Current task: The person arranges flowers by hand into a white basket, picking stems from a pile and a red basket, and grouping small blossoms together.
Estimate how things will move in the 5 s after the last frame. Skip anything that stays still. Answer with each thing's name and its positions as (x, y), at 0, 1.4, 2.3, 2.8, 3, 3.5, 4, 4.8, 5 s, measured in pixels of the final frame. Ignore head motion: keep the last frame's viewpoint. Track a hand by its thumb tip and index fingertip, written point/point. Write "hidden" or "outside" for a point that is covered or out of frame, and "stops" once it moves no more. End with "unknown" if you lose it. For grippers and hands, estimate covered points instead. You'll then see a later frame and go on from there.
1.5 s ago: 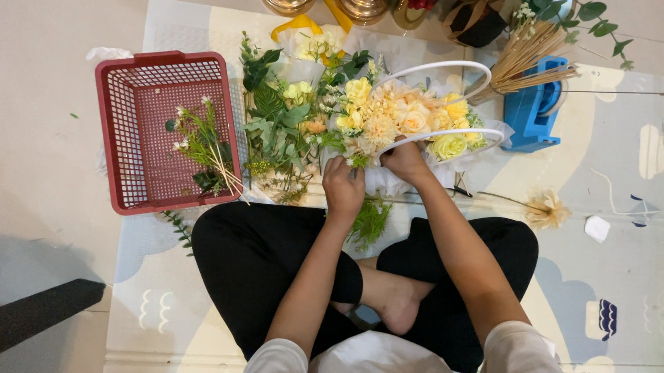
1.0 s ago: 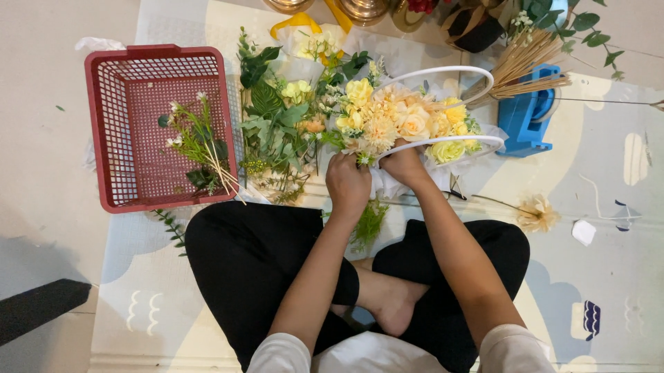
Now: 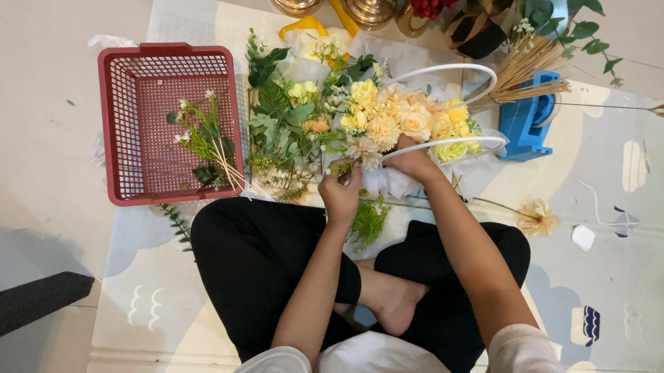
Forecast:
green sprig with white blossom: (341, 168) (347, 166) (340, 186) (354, 180) (354, 177) (350, 173) (340, 168) stops
left hand: (355, 167)/(353, 164) (356, 166)/(355, 164) (349, 178)/(351, 176) (338, 201)/(337, 189) (337, 164)/(323, 142) (335, 174)/(334, 171) (326, 175)/(319, 164) (332, 162)/(332, 161) (332, 160)/(334, 159)
right hand: (388, 162)/(386, 148) (381, 165)/(392, 163) (391, 167)/(383, 160) (350, 187)/(345, 180) (348, 190)/(345, 181) (341, 180)/(342, 176) (336, 170)/(336, 177) (335, 168)/(340, 177) (340, 167)/(342, 174)

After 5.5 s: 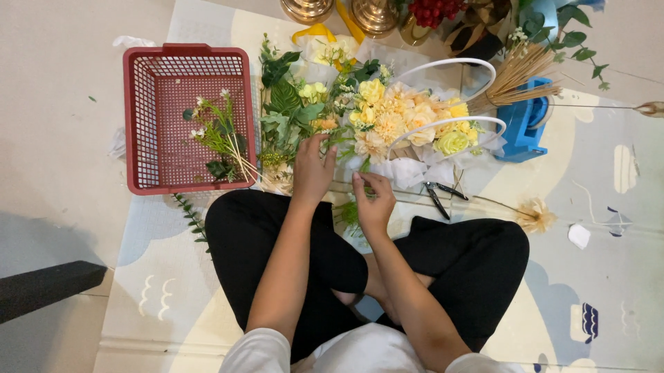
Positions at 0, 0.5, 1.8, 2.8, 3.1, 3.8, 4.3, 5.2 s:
left hand: (333, 148)/(328, 138) (345, 167)/(342, 166) (349, 180)/(341, 150) (340, 172)/(347, 164) (368, 175)/(363, 161) (350, 188)/(343, 179) (361, 195)/(356, 187) (369, 197)/(369, 193)
right hand: (356, 173)/(356, 172) (363, 186)/(367, 173) (400, 210)/(396, 206) (393, 213)/(390, 209) (393, 213)/(389, 210) (396, 211)/(394, 207) (397, 202)/(393, 196) (393, 207)/(394, 204)

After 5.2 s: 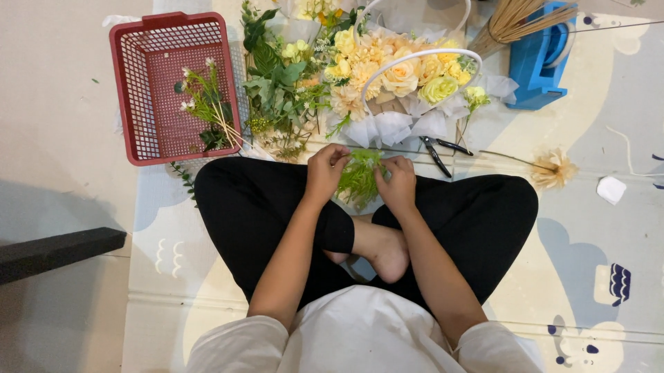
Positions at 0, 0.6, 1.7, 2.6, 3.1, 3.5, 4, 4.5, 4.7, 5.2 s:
green sprig with white blossom: hidden hidden (375, 160) (376, 144) (383, 151) (374, 146) (373, 143) (377, 151) (386, 170) (396, 172)
feathery green fern sprig: (364, 160) (364, 131) (361, 133) (361, 134) (358, 136) (357, 136) (358, 136) (362, 141) (367, 162) hidden
left hand: (349, 158)/(347, 153) (356, 130)/(357, 125) (355, 127)/(357, 128) (353, 124)/(357, 126) (354, 125)/(358, 123) (357, 123)/(359, 120) (354, 121)/(356, 118) (355, 133)/(358, 128) (350, 157)/(353, 156) (335, 142)/(323, 123)
right hand: (377, 167)/(379, 164) (345, 182)/(349, 178) (366, 175)/(362, 169) (377, 146)/(377, 132) (383, 142)/(385, 131) (377, 137)/(379, 129) (375, 134)/(378, 125) (377, 143)/(380, 131) (387, 173)/(385, 163) (379, 104)/(371, 101)

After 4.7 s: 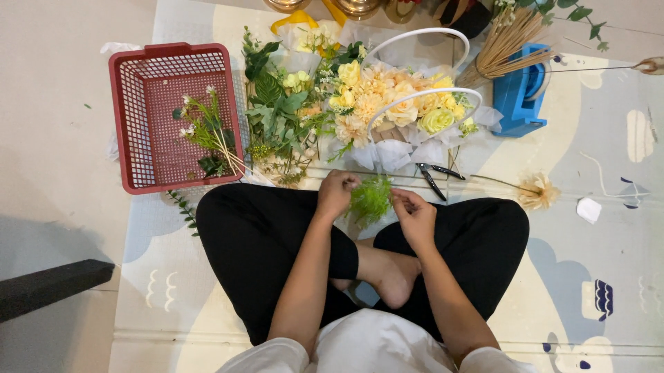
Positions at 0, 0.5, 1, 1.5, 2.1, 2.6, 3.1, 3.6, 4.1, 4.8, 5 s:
green sprig with white blossom: (341, 151) (341, 151) (337, 150) (341, 152) (343, 155) (352, 156) (349, 156) (357, 158) (358, 156) (362, 153) (364, 154)
left hand: (355, 182)/(357, 182) (346, 170)/(334, 152) (352, 152)/(338, 146) (346, 151)/(338, 147) (347, 152)/(343, 150) (352, 154)/(346, 147) (350, 155)/(345, 147) (345, 158)/(349, 146) (346, 156)/(348, 150) (348, 149)/(346, 157) (348, 150)/(346, 152)
right hand: (394, 199)/(392, 190) (388, 135)/(381, 132) (377, 142)/(376, 140) (376, 145)/(373, 142) (379, 152)/(376, 153) (382, 149)/(381, 149) (382, 149)/(377, 149) stops

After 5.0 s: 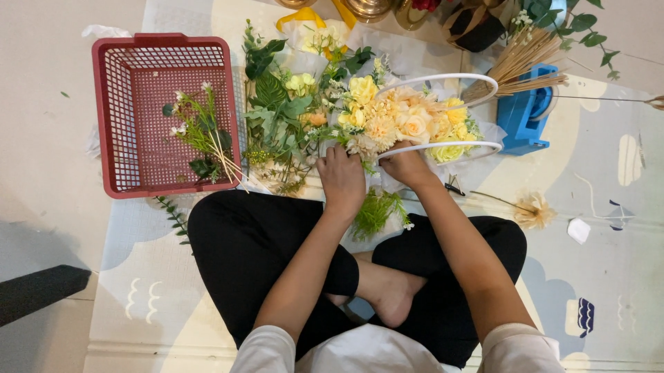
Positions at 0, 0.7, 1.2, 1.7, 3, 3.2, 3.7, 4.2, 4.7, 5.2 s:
green sprig with white blossom: (368, 166) (371, 159) (364, 151) (367, 154) (296, 203) (301, 210) (339, 224) (335, 139) (376, 185) (349, 206)
left hand: (354, 163)/(352, 164) (364, 165)/(359, 164) (359, 158)/(351, 154) (366, 162)/(357, 151) (329, 193)/(327, 191) (333, 203)/(332, 197) (366, 225)/(363, 217) (341, 152)/(327, 137) (358, 186)/(358, 178) (332, 162)/(332, 153)
right hand: (383, 164)/(381, 165) (384, 160)/(380, 159) (381, 157)/(381, 161) (381, 158)/(384, 163) (387, 157)/(381, 161) (394, 189)/(389, 180) (372, 223)/(364, 218) (383, 215)/(378, 220) (377, 203)/(375, 200) (369, 189)/(355, 183)

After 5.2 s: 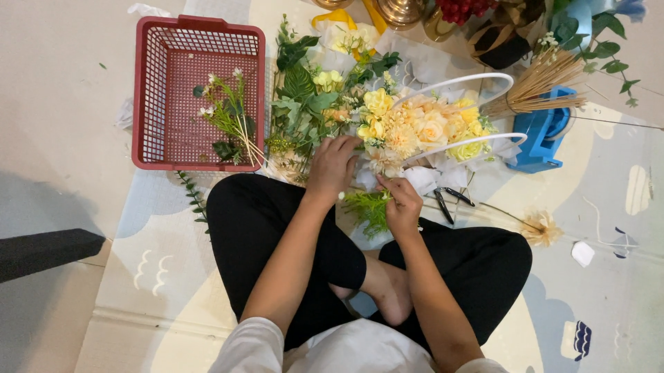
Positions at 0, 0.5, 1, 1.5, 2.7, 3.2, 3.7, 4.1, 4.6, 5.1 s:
green sprig with white blossom: (368, 197) (386, 207) (392, 204) (403, 199) (499, 202) (485, 228) (467, 237) (462, 234) (448, 214) (428, 207)
left hand: (358, 152)/(359, 143) (357, 166)/(362, 147) (369, 161)/(365, 163) (371, 182)/(368, 179) (392, 200)/(396, 190) (431, 184)/(437, 150) (414, 191)/(439, 160) stops
right hand: (389, 183)/(377, 175) (386, 194)/(379, 187) (386, 194)/(382, 190) (388, 190)/(382, 190) (484, 217)/(466, 220) (448, 214)/(457, 211) (448, 207)/(454, 211) (452, 206)/(455, 217) (447, 190)/(446, 200) (436, 188)/(437, 192)

